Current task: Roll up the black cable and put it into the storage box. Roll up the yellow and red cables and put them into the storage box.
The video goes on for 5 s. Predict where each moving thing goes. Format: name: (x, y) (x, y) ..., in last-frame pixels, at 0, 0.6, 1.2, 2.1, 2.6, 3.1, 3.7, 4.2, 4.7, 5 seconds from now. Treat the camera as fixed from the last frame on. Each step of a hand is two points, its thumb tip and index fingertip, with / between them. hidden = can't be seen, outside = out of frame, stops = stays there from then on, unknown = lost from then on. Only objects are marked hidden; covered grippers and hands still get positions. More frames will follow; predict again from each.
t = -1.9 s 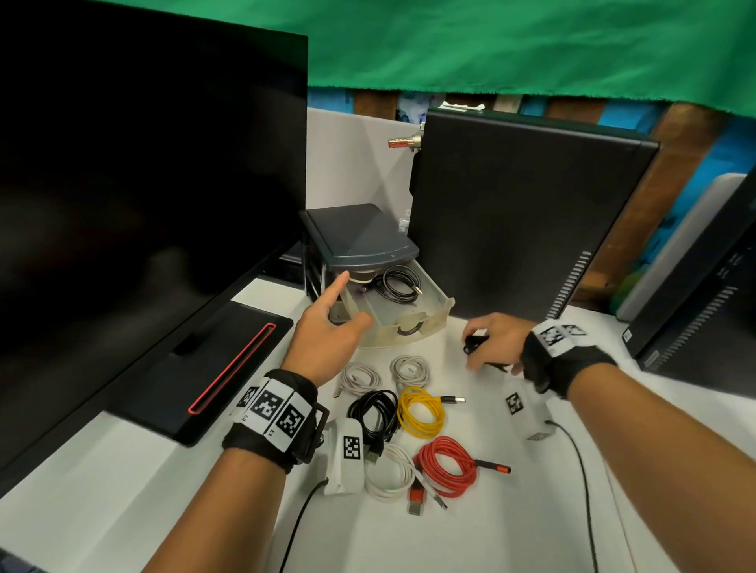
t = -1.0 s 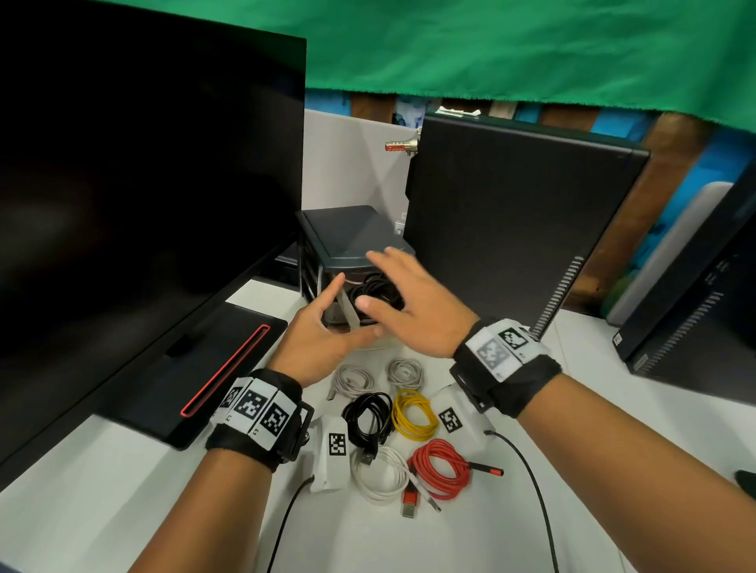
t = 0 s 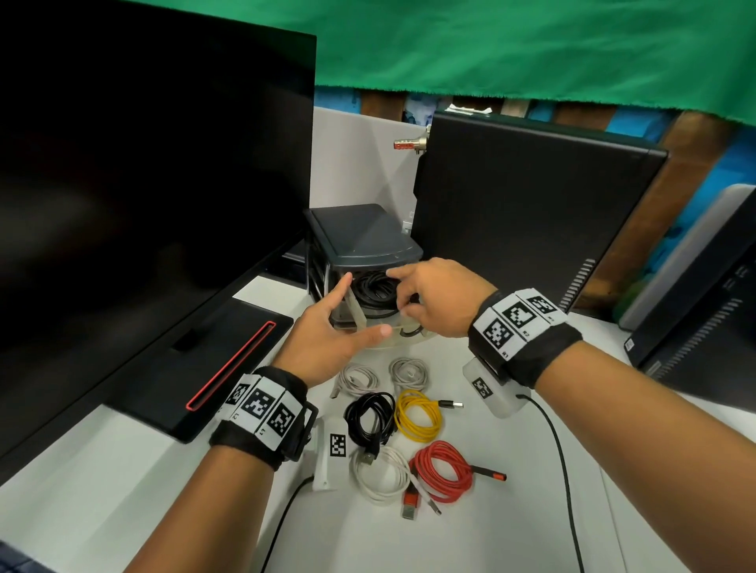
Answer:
translucent plastic drawer: (384, 319) (370, 306) (381, 293) (369, 279) stops
translucent plastic drawer: hidden hidden hidden (370, 304) (368, 307) (383, 319) (370, 349) (366, 344) (385, 336) (386, 336)
coiled yellow cable: (418, 416) (418, 416) (418, 416) (418, 416) (418, 416) (418, 416) (418, 416) (418, 416) (418, 416) (441, 394)
small coiled grey-white cable: (409, 375) (409, 375) (409, 375) (419, 354) (424, 345) (415, 292) (376, 321) (387, 314) (386, 303) (386, 303)
left hand: (392, 333)/(350, 268) (377, 310)/(345, 273) (382, 305)/(376, 289) (371, 332)/(370, 303) (387, 348)/(373, 309) (357, 302)/(353, 289) (369, 348)/(345, 291) (361, 346)/(345, 292) (363, 335)/(341, 293) (361, 335)/(342, 296)
right hand: (404, 307)/(397, 313) (376, 321)/(369, 295) (391, 314)/(392, 292) (397, 384)/(396, 368) (422, 364)/(418, 337) (403, 312)/(404, 283) (379, 331)/(381, 314) (375, 314)/(376, 309) (407, 416)/(424, 375) (450, 420)/(443, 398)

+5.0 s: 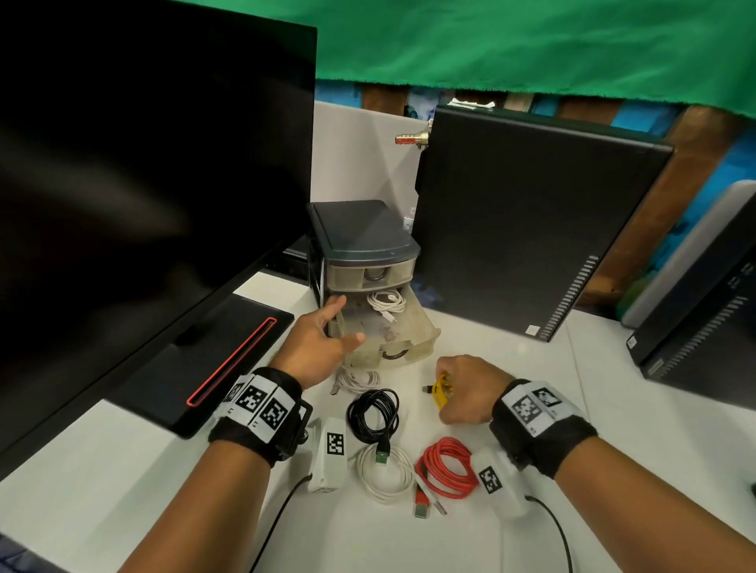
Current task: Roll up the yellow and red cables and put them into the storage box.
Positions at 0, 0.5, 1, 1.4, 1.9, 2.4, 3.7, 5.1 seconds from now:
translucent plastic drawer: (386, 332) (365, 334) (347, 335) (353, 337) (350, 331) (391, 336) (383, 341) (376, 343)
coiled yellow cable: (441, 391) (379, 304) (353, 326) (350, 316) (349, 308) (359, 313) stops
coiled red cable: (448, 468) (448, 468) (448, 468) (448, 468) (448, 468) (448, 468) (390, 316) (393, 324)
left hand: (361, 332)/(343, 292) (368, 343)/(344, 292) (367, 357)/(346, 297) stops
right hand: (450, 417)/(444, 395) (377, 332)/(383, 300) (361, 356)/(367, 341) (363, 331)/(363, 320) (359, 324)/(355, 308) (426, 357)/(444, 363) (404, 323)/(384, 316) (408, 320)/(411, 329)

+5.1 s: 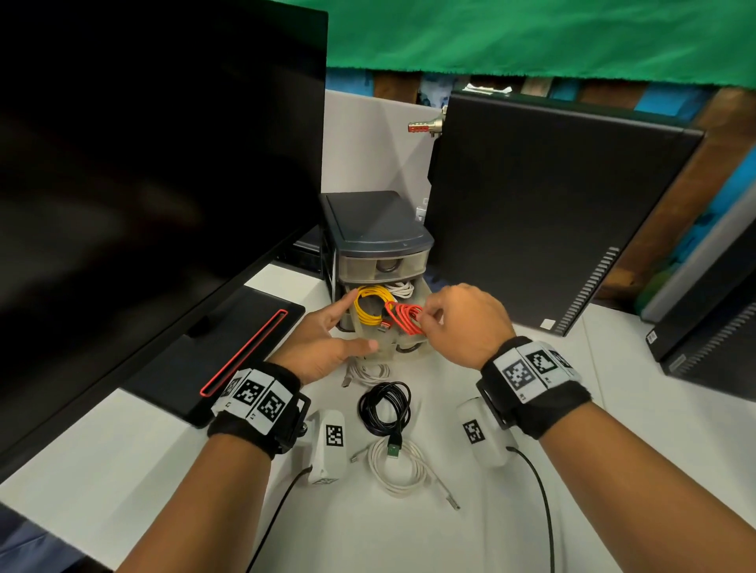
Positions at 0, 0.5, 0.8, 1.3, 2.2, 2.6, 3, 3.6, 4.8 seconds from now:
translucent plastic drawer: (387, 336) (376, 334) (388, 314) (383, 291) stops
translucent plastic drawer: hidden hidden hidden (388, 316) (384, 316) (382, 315) (405, 333) (396, 347) (409, 348)
coiled red cable: (405, 317) (390, 312) (398, 299) hidden hidden hidden hidden hidden hidden
small coiled grey-white cable: (367, 373) (367, 373) (367, 373) (363, 368) (487, 409) (482, 410) (484, 409) (437, 329) (400, 314)
left hand: (377, 345)/(357, 286) (378, 348)/(357, 287) (371, 316)/(341, 300) (362, 321)/(365, 301) (371, 342)/(375, 312) (382, 352)/(386, 311) (399, 359)/(397, 371) (377, 367)/(376, 375) (399, 317)/(378, 331)
right hand: (420, 312)/(422, 322) (390, 321)/(400, 325) (426, 284)/(431, 299) (367, 368)/(380, 367) (479, 428)/(462, 394) (465, 432)/(461, 393) (463, 434)/(460, 391) (431, 332)/(417, 336) (447, 367)/(437, 352)

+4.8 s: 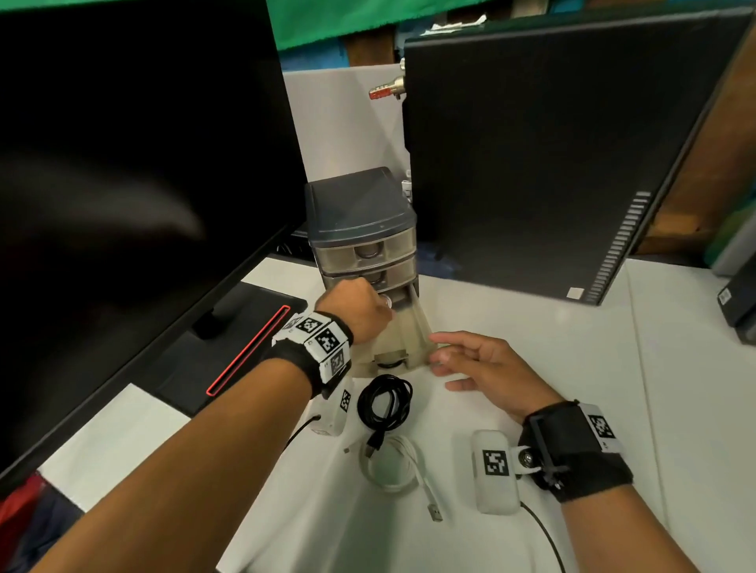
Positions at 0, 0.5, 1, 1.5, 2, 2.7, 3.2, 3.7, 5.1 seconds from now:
coiled black USB cable: (384, 403) (384, 403) (409, 387) (392, 307) (395, 319) (404, 309) (409, 307) (391, 308) (391, 308)
small coiled grey-white cable: (386, 301) (355, 313) stops
coiled white USB cable: (391, 463) (391, 463) (391, 463) (391, 463) (391, 463) (391, 463) (391, 463) (391, 463) (412, 342)
left hand: (392, 303)/(373, 320) (421, 347)/(373, 370) (408, 409)/(385, 395) (392, 333)/(369, 327) (379, 344)/(380, 322) (391, 329)/(414, 302) (392, 321)/(396, 314) (401, 527)/(441, 429) (407, 376)/(410, 351)

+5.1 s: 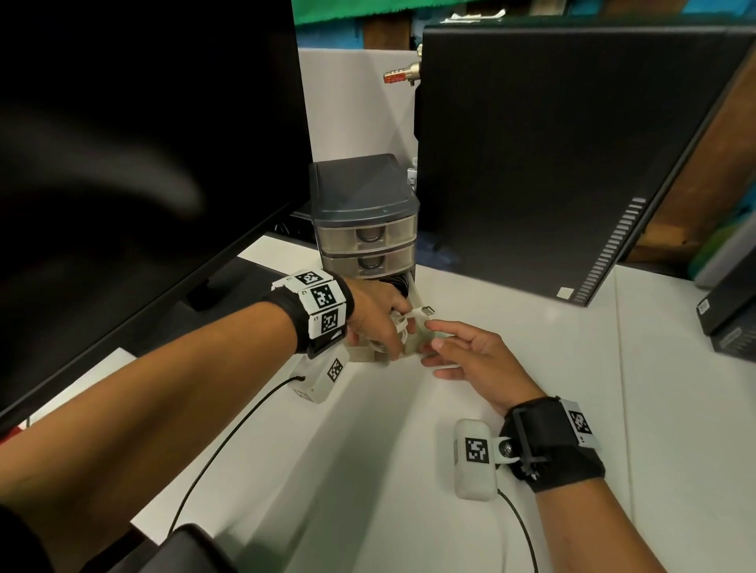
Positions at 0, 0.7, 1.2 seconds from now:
translucent plastic drawer: (390, 328) (392, 323) (385, 297)
coiled white USB cable: (408, 324) (387, 301) (375, 288)
left hand: (401, 355)/(404, 332) (422, 335)/(408, 346) (371, 296)/(348, 316)

